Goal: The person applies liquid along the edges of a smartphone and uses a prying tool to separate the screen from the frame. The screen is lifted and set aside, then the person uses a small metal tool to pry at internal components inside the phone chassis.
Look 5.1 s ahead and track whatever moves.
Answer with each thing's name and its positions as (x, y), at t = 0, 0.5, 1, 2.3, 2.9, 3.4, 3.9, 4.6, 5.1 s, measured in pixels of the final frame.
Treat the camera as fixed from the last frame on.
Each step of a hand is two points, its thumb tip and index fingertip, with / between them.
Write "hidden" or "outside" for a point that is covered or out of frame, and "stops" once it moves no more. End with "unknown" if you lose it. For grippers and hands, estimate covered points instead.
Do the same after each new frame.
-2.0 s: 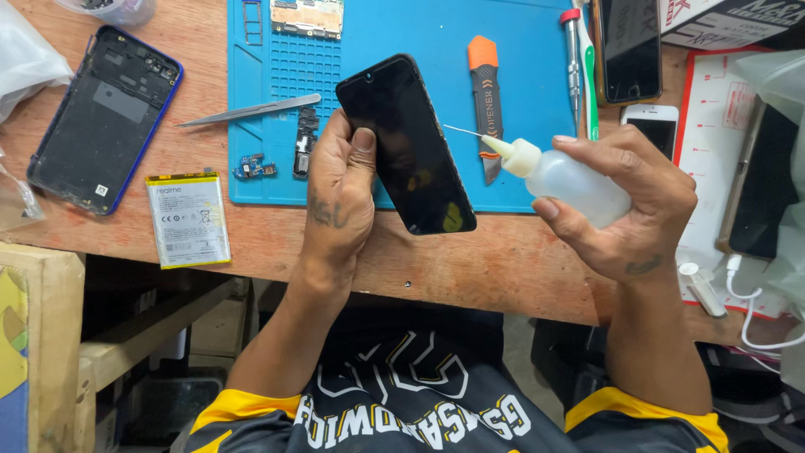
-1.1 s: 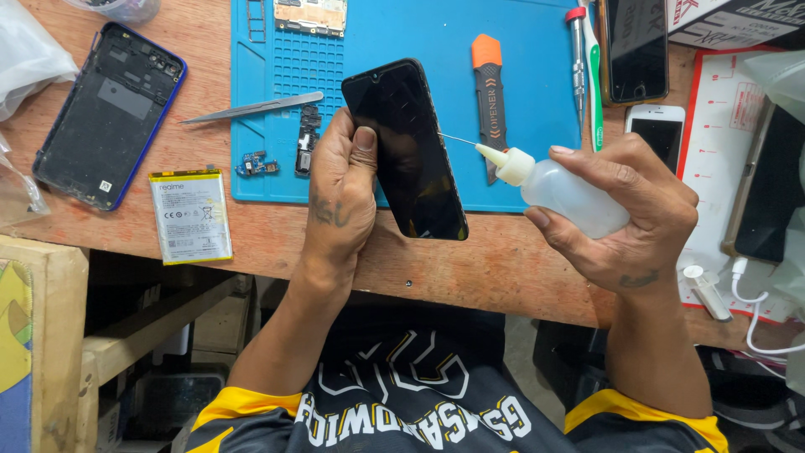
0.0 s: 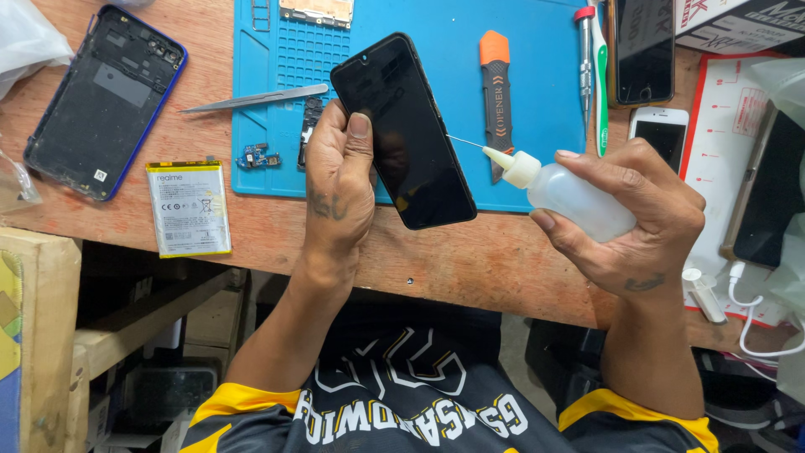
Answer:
black smartphone: (404, 131) (395, 125) (386, 119) (376, 116) (388, 144) (389, 139) (408, 137) (436, 141) (449, 154)
needle-tip squeeze bottle: (575, 199) (574, 205) (582, 209) (645, 149) hidden hidden hidden hidden hidden
orange and black opener pry tool: (497, 103) (497, 103) (497, 103) (497, 103) (497, 103) (497, 103) (491, 111) (625, 171) (626, 163)
left hand: (364, 113)/(389, 103) (349, 112)/(373, 98) (340, 106)/(366, 99) (326, 103)/(350, 105) (349, 110)/(377, 106) (350, 110)/(376, 106) (373, 115)/(395, 108) (410, 137)/(412, 97) (431, 151)/(428, 112)
right hand: (534, 212)/(567, 154) (538, 214)/(566, 156) (542, 222)/(573, 164) (623, 180)/(653, 108) unknown

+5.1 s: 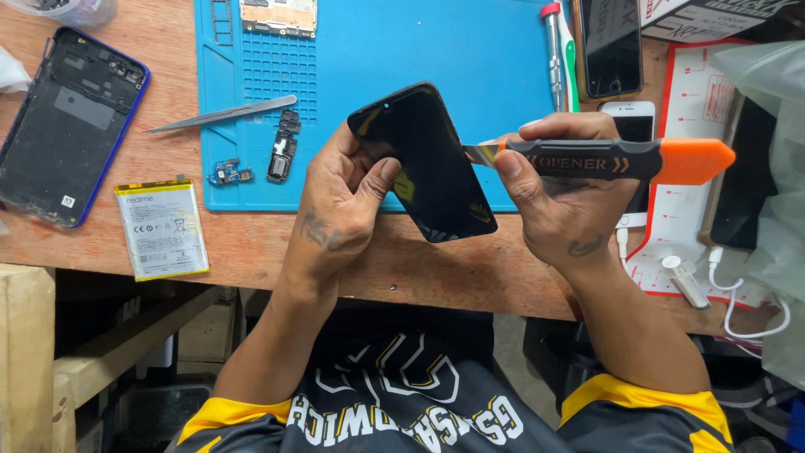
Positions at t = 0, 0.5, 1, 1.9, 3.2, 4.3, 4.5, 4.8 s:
black smartphone: (423, 161) (424, 163) (424, 165) (428, 165) (436, 166) (439, 183) stops
orange and black opener pry tool: (599, 160) (602, 163) (604, 163) (605, 135) (620, 160) (615, 154) (614, 164) (615, 178)
left hand: (403, 160)/(399, 120) (405, 162)/(402, 123) (407, 166)/(404, 133) (409, 174)/(404, 158) (415, 190)/(409, 169) (425, 174)/(423, 140) (458, 208)/(411, 100) (490, 219)/(398, 85)
right hand: (506, 155)/(533, 139) (509, 157)/(538, 143) (507, 159)/(534, 149) (503, 146)/(527, 140) (503, 158)/(539, 148) (506, 199)/(519, 168) (495, 204)/(511, 167) (490, 213)/(507, 175)

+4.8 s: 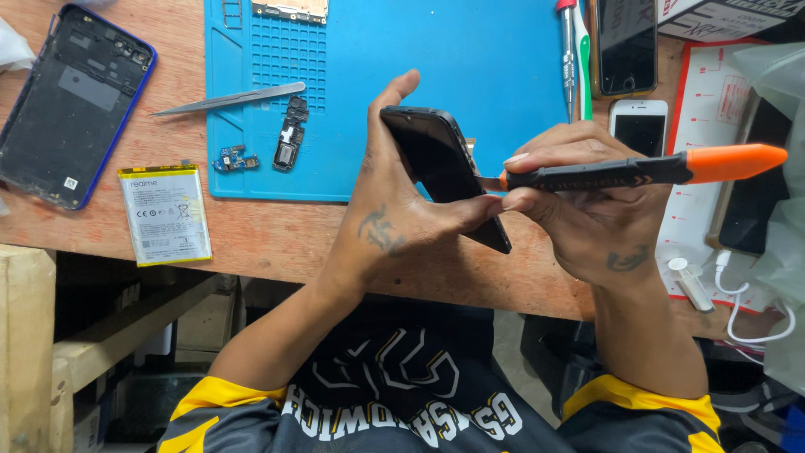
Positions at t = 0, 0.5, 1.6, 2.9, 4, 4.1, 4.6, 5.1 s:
black smartphone: (444, 174) (447, 176) (445, 154) (485, 155) (478, 156) (478, 155) (476, 158) (456, 148)
orange and black opener pry tool: (631, 171) (642, 182) (727, 171) (723, 223) (719, 192) (721, 195) (680, 71) (670, 81)
left hand: (500, 211)/(410, 72) (498, 212)/(406, 67) (501, 176)/(416, 64) (497, 175)/(468, 86) (479, 177)/(472, 94) (478, 177)/(470, 99) (480, 205)/(476, 63) (470, 180)/(431, 45)
right hand: (502, 203)/(521, 165) (507, 217)/(519, 180) (625, 161)/(645, 123) (565, 163)/(607, 143) (566, 157)/(609, 136) (564, 153)/(608, 135) (580, 115)/(583, 88) (546, 119)/(555, 96)

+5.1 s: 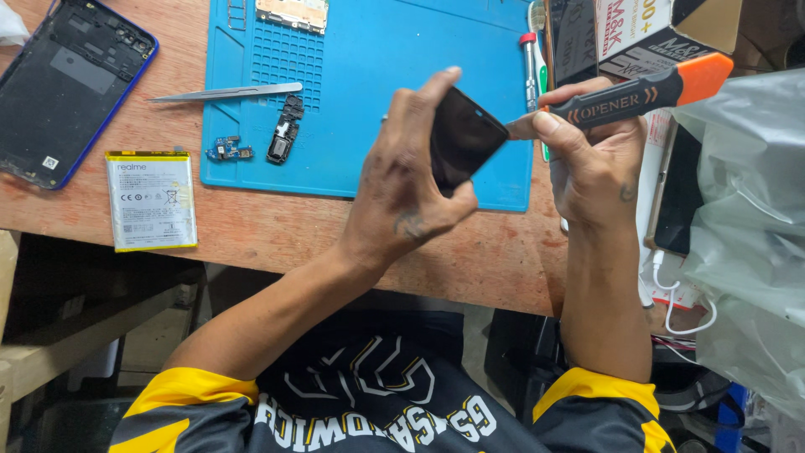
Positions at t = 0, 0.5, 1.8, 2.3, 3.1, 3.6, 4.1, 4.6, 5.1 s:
black smartphone: (455, 145) (433, 141) (440, 146) (444, 138) (456, 148) (463, 150) (459, 157) (419, 139) (410, 151)
orange and black opener pry tool: (623, 101) (602, 102) (609, 123) (612, 133) (621, 179) (637, 171) (648, 140) (552, 107) (478, 114)
left hand: (464, 176)/(442, 55) (470, 164)/(410, 42) (428, 122)/(440, 58) (436, 119)/(450, 57) (452, 126)/(467, 83) (460, 130)/(475, 91) (458, 129)/(467, 99) (404, 90)/(386, 41) (398, 90)/(401, 73)
right hand: (527, 128)/(534, 110) (529, 110)/(534, 89) (522, 122)/(532, 100) (519, 127)/(534, 107) (520, 145)/(535, 124) (524, 147)/(545, 130) (542, 152)/(565, 130) (488, 158)/(492, 139) (520, 48)/(550, 9)

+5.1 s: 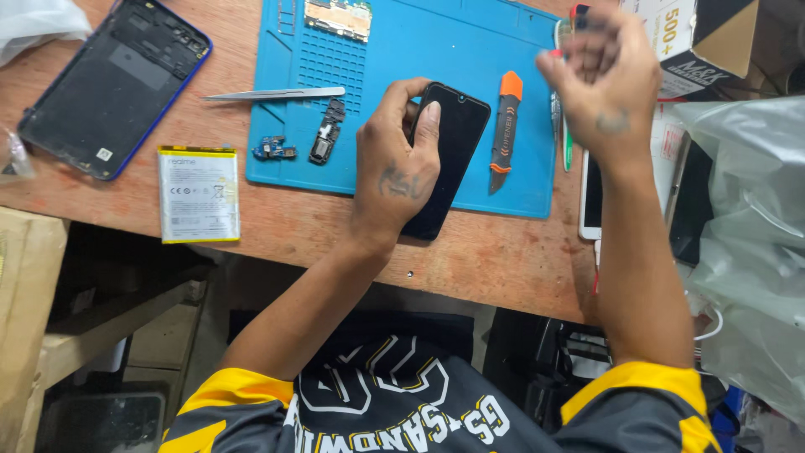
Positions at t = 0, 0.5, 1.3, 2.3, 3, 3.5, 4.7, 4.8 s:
needle-tip squeeze bottle: hidden (530, 10) (584, 124) (584, 121) (585, 124) stops
left hand: (436, 104)/(438, 88) (430, 96)/(434, 79) (440, 107)/(448, 94) (440, 107)/(447, 95) (433, 104)/(441, 92) (428, 101)/(437, 88) (420, 97)/(429, 82) (420, 96)/(430, 82)
right hand: (544, 68)/(573, 34) outside (551, 144)/(585, 103) (553, 140)/(583, 99) (553, 143)/(586, 102) (560, 144)/(591, 103) stops

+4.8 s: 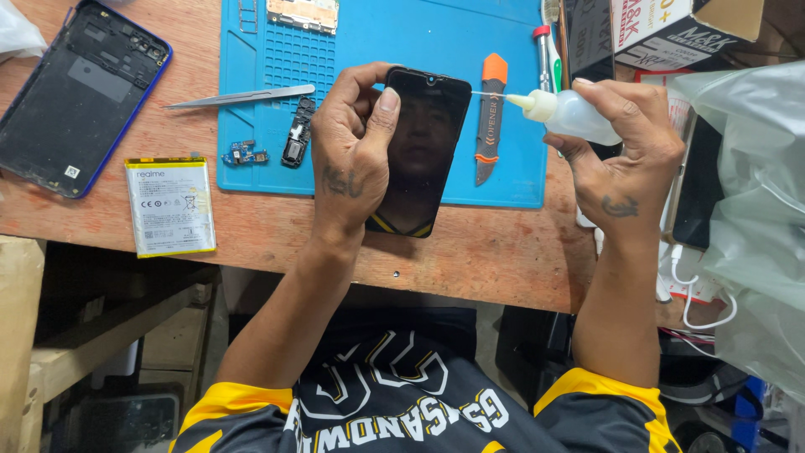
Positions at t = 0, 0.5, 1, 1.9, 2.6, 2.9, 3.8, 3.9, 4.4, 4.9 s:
black smartphone: (418, 151) (416, 157) (422, 151) (421, 156) (435, 163) (436, 163) (442, 156) (442, 156) (432, 166) (440, 148)
needle-tip squeeze bottle: (576, 115) (538, 4) hidden hidden hidden hidden hidden hidden hidden hidden
orange and black opener pry tool: (491, 120) (491, 120) (491, 120) (543, 91) (639, 121) (634, 119) (603, 180) (634, 147) (615, 105) (614, 122)
left hand: (393, 91)/(403, 74) (398, 95)/(407, 83) (398, 90)/(406, 78) (398, 97)/(408, 80) (413, 110)/(422, 89) (415, 112)/(425, 90) (423, 109)/(435, 82) (423, 106)/(435, 79) (426, 102)/(426, 74) (471, 169)/(427, 76)
right hand: (546, 132)/(584, 89) (529, 7)/outside unknown

